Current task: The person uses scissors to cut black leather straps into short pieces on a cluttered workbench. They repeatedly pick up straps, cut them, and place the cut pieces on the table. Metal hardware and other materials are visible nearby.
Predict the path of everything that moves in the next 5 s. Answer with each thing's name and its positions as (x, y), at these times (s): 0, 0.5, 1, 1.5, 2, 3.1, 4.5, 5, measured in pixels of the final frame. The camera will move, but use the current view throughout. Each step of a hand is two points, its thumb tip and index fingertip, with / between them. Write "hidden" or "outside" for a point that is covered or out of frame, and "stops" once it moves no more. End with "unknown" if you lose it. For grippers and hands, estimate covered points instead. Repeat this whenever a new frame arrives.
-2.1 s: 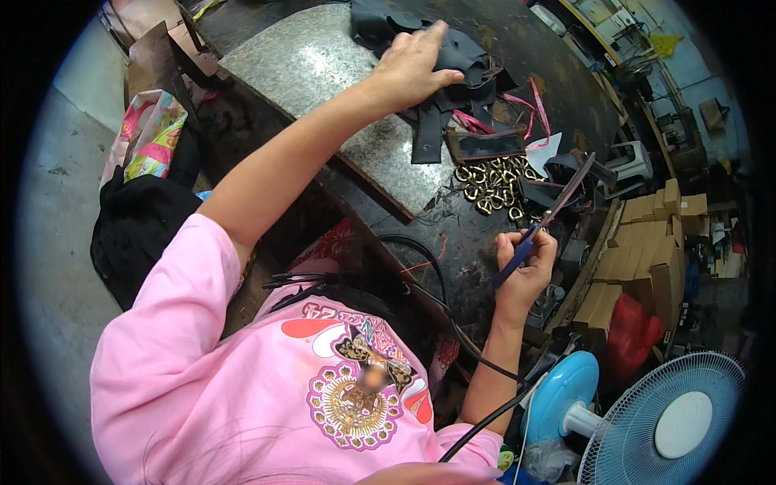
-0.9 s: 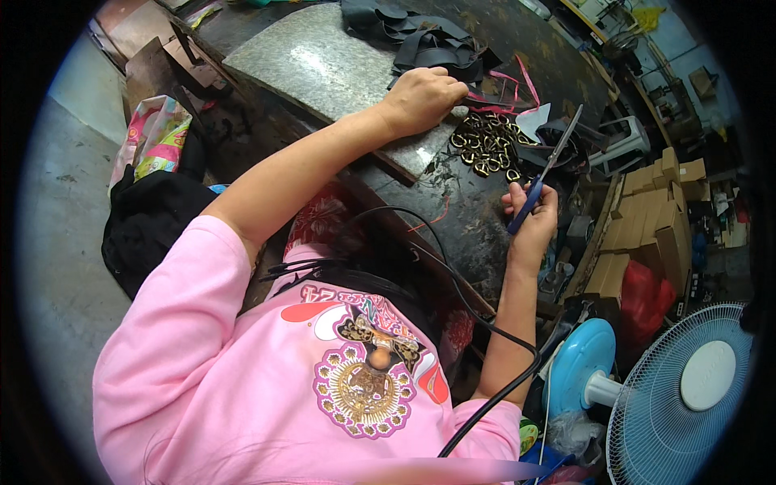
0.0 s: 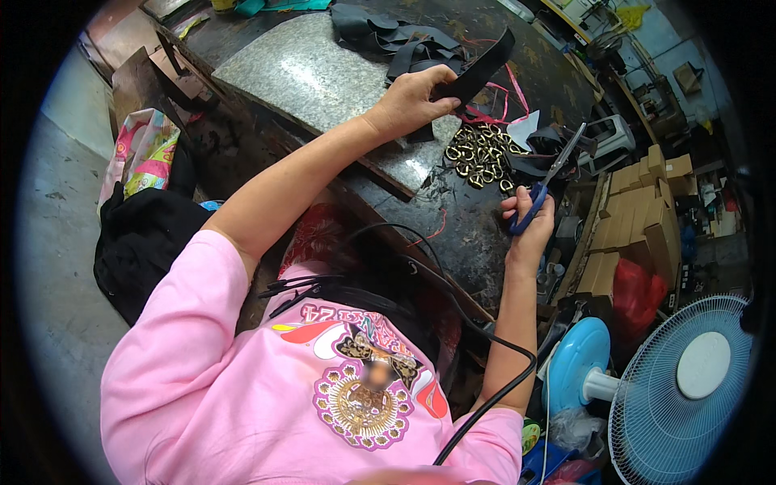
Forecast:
blue-handled scissors: (542, 184) (549, 186) (550, 157) (519, 155) (559, 165) (523, 188) (524, 168) (509, 184)
short black leather strap: (475, 75) (509, 115) (509, 120) (472, 134) (465, 191) (450, 168) (465, 153) (462, 152)
left hand: (455, 97)/(456, 87) (504, 151)/(508, 140) (502, 159)/(506, 147) (482, 117)/(487, 111) (501, 171)/(494, 171) (486, 139)/(491, 133) (470, 103)/(468, 100) (474, 100)/(473, 97)
right hand: (521, 186)/(524, 190) (513, 188)/(530, 187) (502, 172)/(525, 161) (478, 188)/(498, 171) (518, 174)/(536, 165) (528, 227)/(548, 207) (499, 188)/(522, 184) (496, 216)/(523, 210)

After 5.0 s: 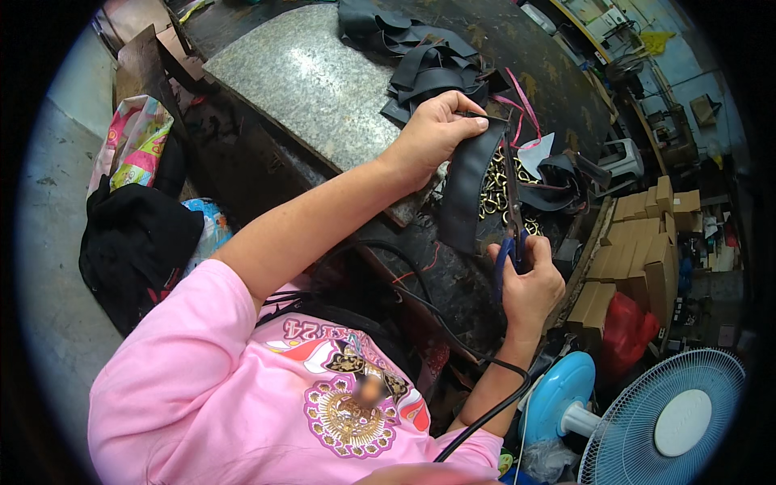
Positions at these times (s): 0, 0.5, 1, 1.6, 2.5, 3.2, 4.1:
blue-handled scissors: (513, 216) (516, 217) (576, 192) (572, 202) (523, 209) (502, 219) (506, 225)
short black leather strap: (466, 179) (461, 186) (451, 206) (449, 213) (468, 175) (474, 197) (460, 197)
left hand: (486, 121)/(485, 116) (490, 131)/(491, 128) (507, 177)/(509, 173) (508, 187)/(509, 184) (482, 118)/(483, 109) (494, 140)/(490, 133) (496, 138)/(495, 133)
right hand: (495, 249)/(524, 246) (501, 246)/(523, 245) (521, 204)/(554, 194) (517, 210)/(544, 200) (520, 243)/(500, 234) (487, 244)/(483, 246) (516, 265)/(483, 257)

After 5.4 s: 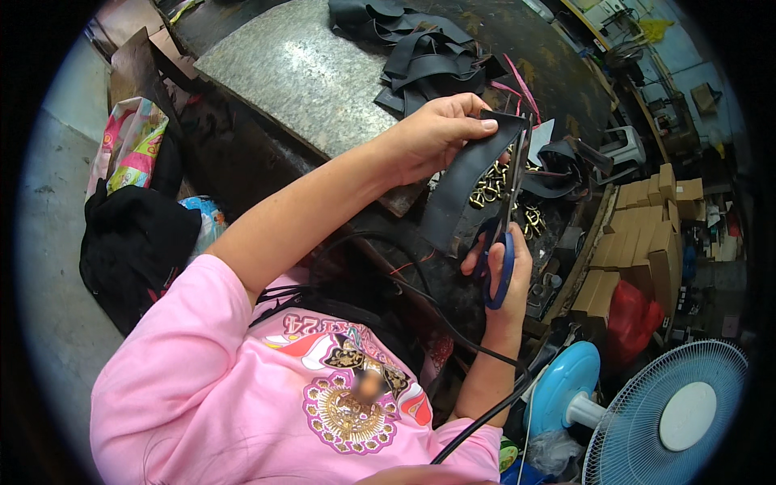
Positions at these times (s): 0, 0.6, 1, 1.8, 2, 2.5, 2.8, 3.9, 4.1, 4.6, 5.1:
blue-handled scissors: (508, 212) (521, 206) (571, 190) (535, 231) (521, 244) (515, 247) (513, 248) (542, 218) (554, 226) (564, 219) (546, 208)
short black leather strap: (460, 178) (464, 182) (448, 211) (471, 96) (475, 93) (482, 99) (480, 98) (484, 101) (517, 141) (484, 188) (454, 200)
left hand: (495, 125)/(497, 120) (502, 142)/(500, 137) (502, 178)/(501, 185) (500, 147)/(498, 150) (500, 152)/(497, 148) (497, 162)/(496, 149) (500, 159)/(499, 148) (486, 155)/(489, 150) (487, 174)/(503, 142) (458, 197)/(486, 182) (486, 169)/(485, 160)
right hand: (499, 241)/(484, 234) (513, 234)/(496, 231) (518, 209)/(542, 197) (531, 260)/(515, 247) (523, 282)/(508, 275) (524, 295)/(505, 286) (526, 293)/(499, 288) (527, 250)/(512, 242) (535, 251)/(525, 242) (530, 236)/(535, 225) (502, 238)/(519, 227)

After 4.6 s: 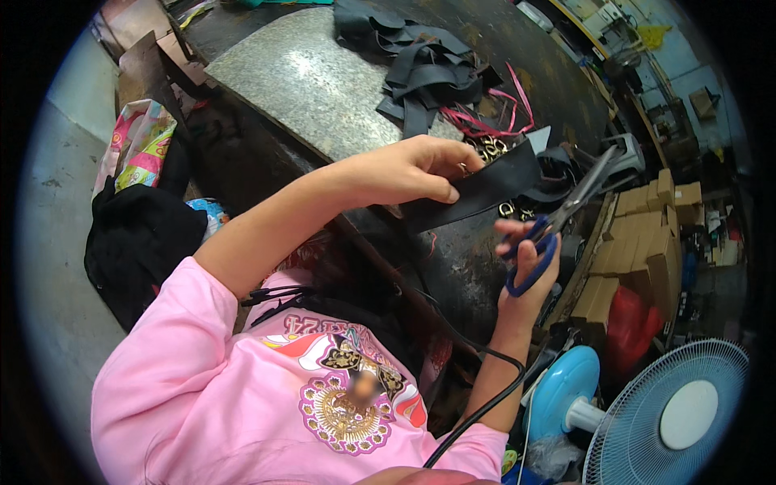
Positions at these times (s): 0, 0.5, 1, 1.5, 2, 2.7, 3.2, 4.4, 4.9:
blue-handled scissors: (558, 221) (539, 209) (497, 223) (509, 245) (499, 256) (495, 259) (504, 284) (531, 244) (531, 244)
short black leather strap: (479, 190) (450, 203) (473, 201) (432, 182) (439, 193) (439, 204) (424, 200) (410, 186) (431, 61)
left hand: (454, 200)/(481, 185) (481, 172)/(480, 165) (483, 150)/(477, 143) (479, 154)/(473, 141) (482, 176)/(475, 159) (490, 186)/(480, 173) (452, 214)/(450, 199) (469, 161)/(506, 145) (466, 104)/(461, 68)
right hand: (525, 236)/(530, 227) (497, 238)/(514, 228) (482, 263)/(473, 251) (524, 295)/(493, 273) (506, 311)/(486, 286) (487, 306)/(483, 290) (524, 337)/(503, 317) (529, 273)/(510, 269) (518, 281)/(506, 267)

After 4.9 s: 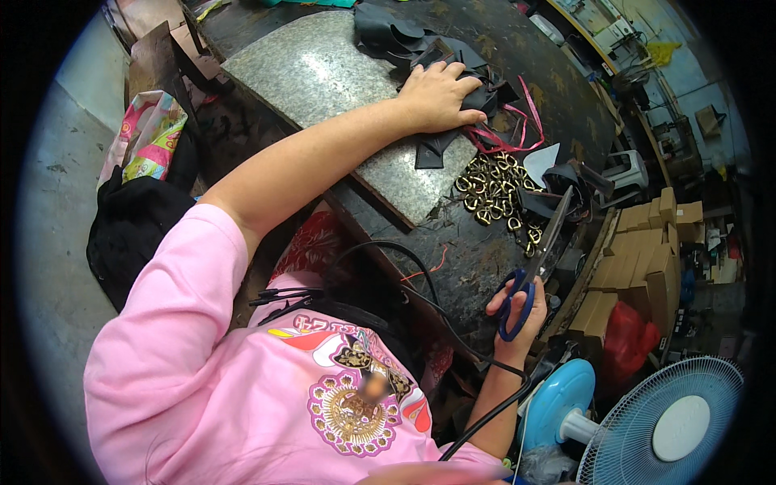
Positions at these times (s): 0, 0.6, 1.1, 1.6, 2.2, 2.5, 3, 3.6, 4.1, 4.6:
blue-handled scissors: (537, 259) (547, 210) (603, 216) (563, 140) (597, 188) (584, 169) (576, 159) stops
long coiled black leather strap: (563, 192) (563, 192) (563, 193) (533, 136) stops
pile of black leather straps: (456, 85) (457, 91) (455, 89) (456, 84) (449, 88) (448, 84) (455, 89) (447, 88) (448, 79) (462, 100)
pink plastic string: (512, 131) (512, 131) (512, 131) (510, 123) (503, 104) (503, 145) stops
left hand: (480, 118)/(477, 82) (478, 123)/(487, 85) (471, 114)/(478, 81) (492, 130)/(502, 98) (476, 95)/(480, 82) (488, 137)/(500, 114) (483, 91)/(486, 76) (468, 120)/(476, 70) (494, 109)/(506, 80) (470, 69)/(450, 48)
right hand: (524, 294)/(511, 280) (532, 228)/(529, 226) (585, 222)/(593, 231) (551, 150)/(555, 155) (593, 180)/(584, 184) (575, 167)/(568, 174) (561, 158)/(559, 166) (566, 158)/(562, 166) stops

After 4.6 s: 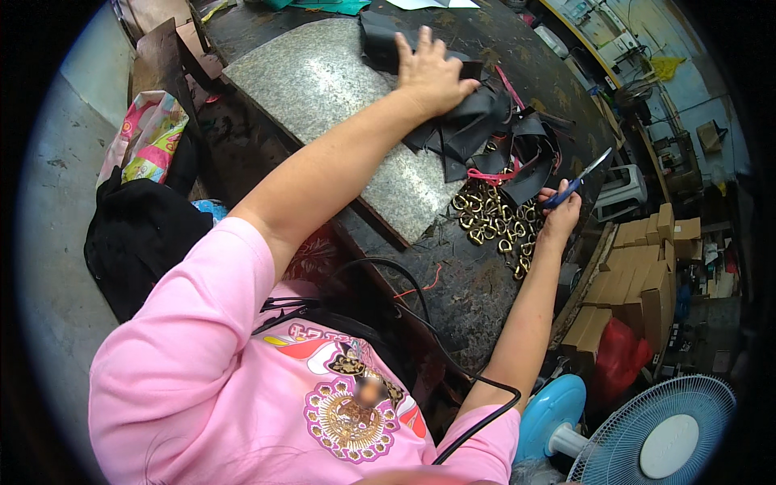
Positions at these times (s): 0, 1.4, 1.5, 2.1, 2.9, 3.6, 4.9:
blue-handled scissors: (576, 182) (594, 184) (597, 188) (558, 214) (514, 229) (519, 227) (528, 202)
long coiled black leather strap: (529, 155) (533, 199) (535, 200) (543, 146) (501, 167) (501, 170) (508, 147)
pink plastic string: (497, 167) (497, 167) (495, 199) (525, 137) (487, 165) stops
left hand: (473, 83)/(454, 61) (526, 198)/(524, 180) (530, 196)/(529, 180) (550, 119)/(552, 127) (496, 142)/(498, 145) (499, 141)/(504, 146) (515, 132)/(515, 128)
right hand: (565, 179)/(560, 185) (550, 188)/(569, 185) (554, 192)/(574, 189) (525, 236)/(528, 230) (519, 253)/(495, 259) (510, 245)/(504, 254) (529, 226)/(515, 233)

